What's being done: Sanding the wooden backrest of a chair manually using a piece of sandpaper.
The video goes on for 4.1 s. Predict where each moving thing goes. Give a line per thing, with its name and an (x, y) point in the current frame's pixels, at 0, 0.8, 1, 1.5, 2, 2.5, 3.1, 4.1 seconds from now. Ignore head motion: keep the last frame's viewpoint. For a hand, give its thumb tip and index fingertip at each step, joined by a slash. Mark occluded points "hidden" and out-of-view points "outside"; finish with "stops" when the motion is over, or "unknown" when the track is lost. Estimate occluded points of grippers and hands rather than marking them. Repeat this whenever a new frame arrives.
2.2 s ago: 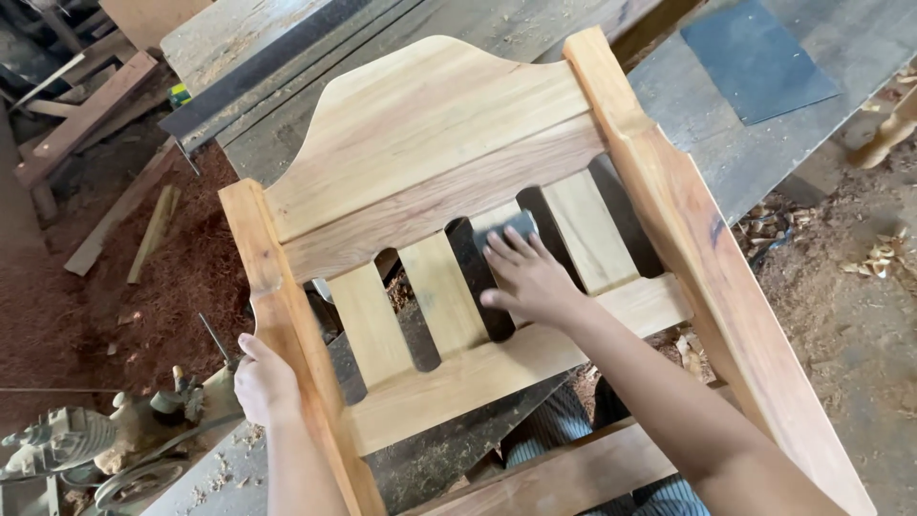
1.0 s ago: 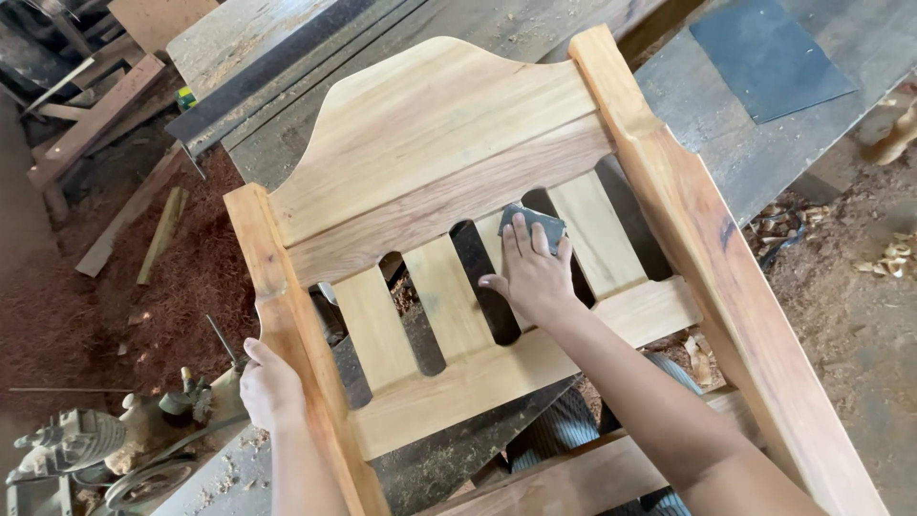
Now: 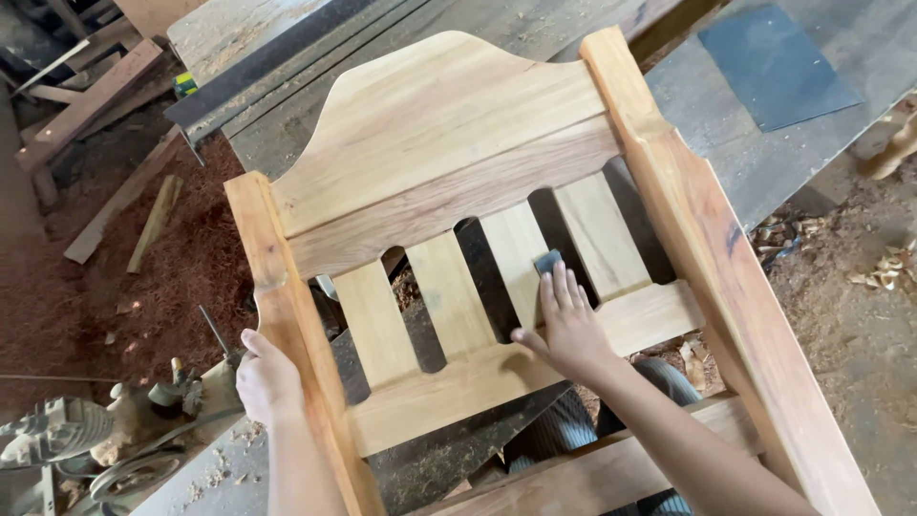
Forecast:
small dark folded sandpaper piece: (549, 265) (537, 277) (535, 281) (521, 292) (523, 318) (534, 324) (538, 327) (592, 306)
right hand: (512, 329)/(548, 268) (532, 276)/(540, 246) (537, 285)/(536, 257) (535, 296)/(528, 279) (535, 316)/(525, 309) (549, 321)/(539, 315) (554, 325)/(544, 325) (628, 304)/(611, 302)

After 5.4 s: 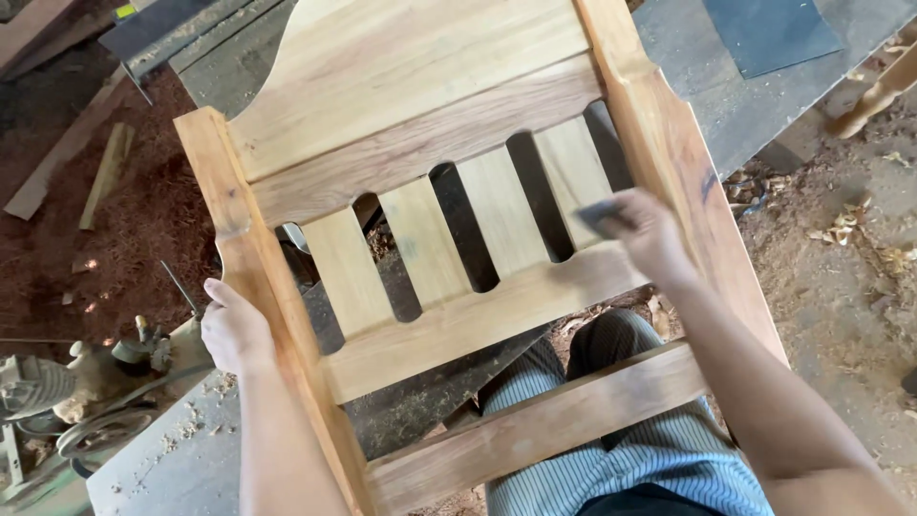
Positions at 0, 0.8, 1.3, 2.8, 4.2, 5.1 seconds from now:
small dark folded sandpaper piece: (600, 216) (564, 144) (579, 198) (585, 167) (575, 172) (600, 224)
right hand: (603, 224)/(598, 210) (537, 204)/(548, 154) (553, 257)/(563, 202) (569, 213)/(597, 165) (548, 230)/(566, 181) (572, 285)/(587, 231)

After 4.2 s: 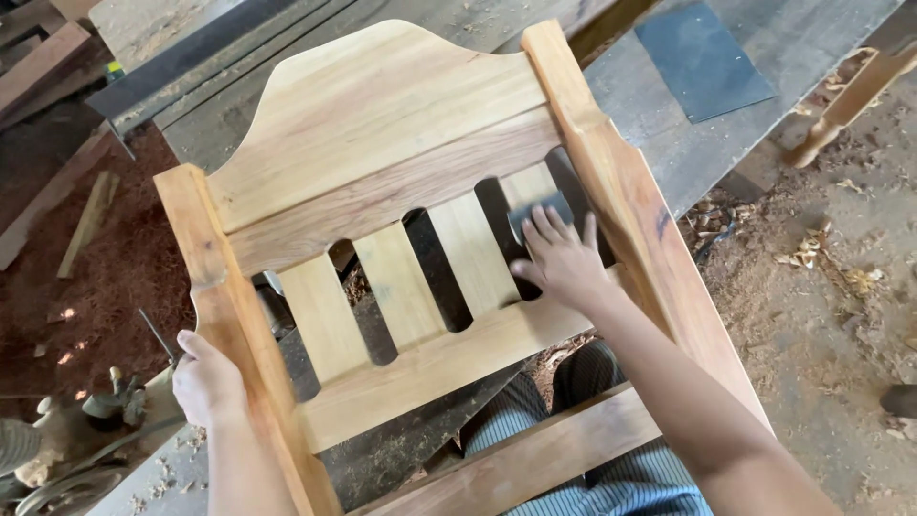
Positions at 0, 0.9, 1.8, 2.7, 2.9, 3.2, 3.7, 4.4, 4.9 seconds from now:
small dark folded sandpaper piece: (539, 216) (565, 264) (553, 241) (534, 196) (528, 193) (532, 183) (529, 179) (525, 178) (565, 275)
right hand: (516, 271)/(532, 224) (542, 323)/(553, 271) (527, 300)/(542, 249) (508, 254)/(525, 206) (499, 228)/(517, 192) (502, 214)/(515, 185) (504, 204)/(510, 192) (501, 207)/(504, 194) (538, 314)/(546, 277)

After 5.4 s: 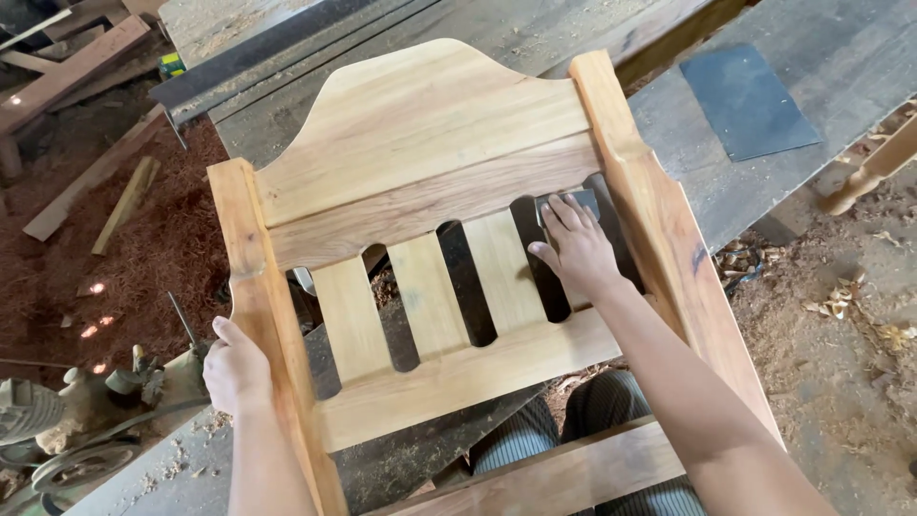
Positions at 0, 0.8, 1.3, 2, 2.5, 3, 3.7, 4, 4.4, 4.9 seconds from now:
small dark folded sandpaper piece: (567, 208) (567, 211) (579, 229) (588, 254) (567, 202) (557, 221) (582, 269) (559, 209) (590, 279) (578, 268)
right hand: (532, 249)/(549, 210) (535, 261)/(550, 217) (546, 281)/(560, 232) (557, 306)/(572, 258) (575, 221)/(559, 210) (558, 236)/(566, 216) (557, 322)/(575, 267) (537, 266)/(557, 217) (566, 331)/(582, 277) (558, 320)/(575, 270)

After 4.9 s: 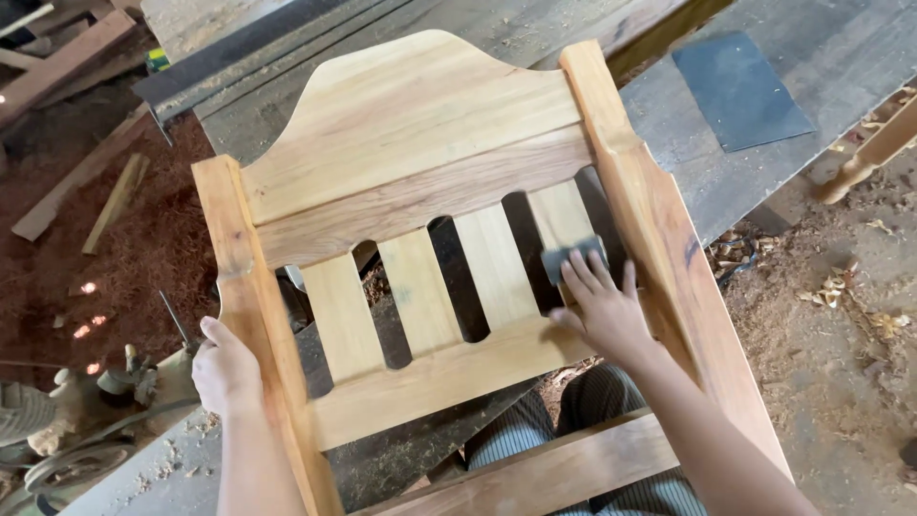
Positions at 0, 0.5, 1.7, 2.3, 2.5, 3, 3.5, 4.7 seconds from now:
small dark folded sandpaper piece: (573, 259) (553, 202) (580, 271) (586, 279) (579, 263) (570, 256) (549, 204) (585, 280)
right hand: (553, 312)/(569, 261) (532, 254)/(549, 208) (558, 325)/(573, 273) (569, 340)/(582, 287) (555, 319)/(572, 265) (552, 315)/(567, 265) (524, 258)/(544, 210) (559, 338)/(576, 283)

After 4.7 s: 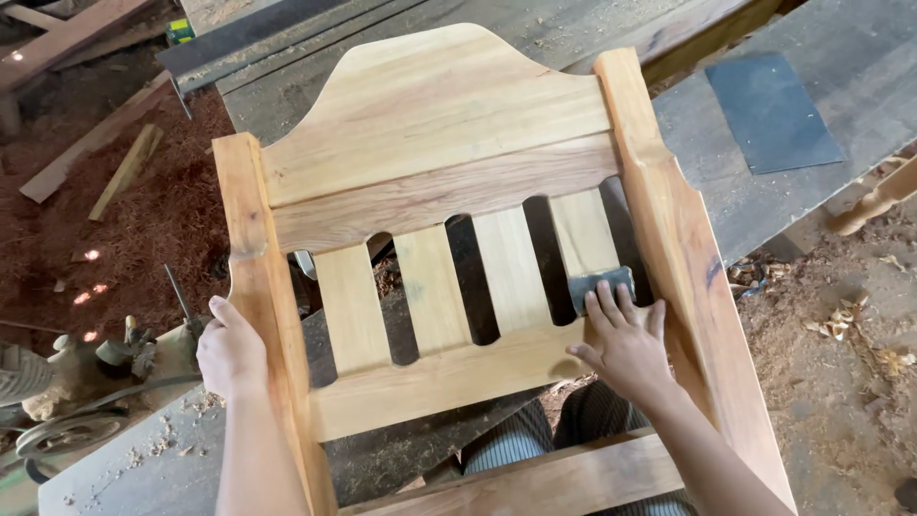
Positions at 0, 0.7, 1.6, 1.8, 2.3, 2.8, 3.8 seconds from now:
small dark folded sandpaper piece: (600, 288) (596, 288) (583, 253) (572, 202) (588, 257) (598, 269) (601, 247)
right hand: (570, 345)/(591, 291) (571, 349)/(590, 299) (553, 310)/(574, 261) (542, 256)/(565, 211) (561, 311)/(581, 261) (573, 329)/(591, 279) (579, 273)/(613, 241)

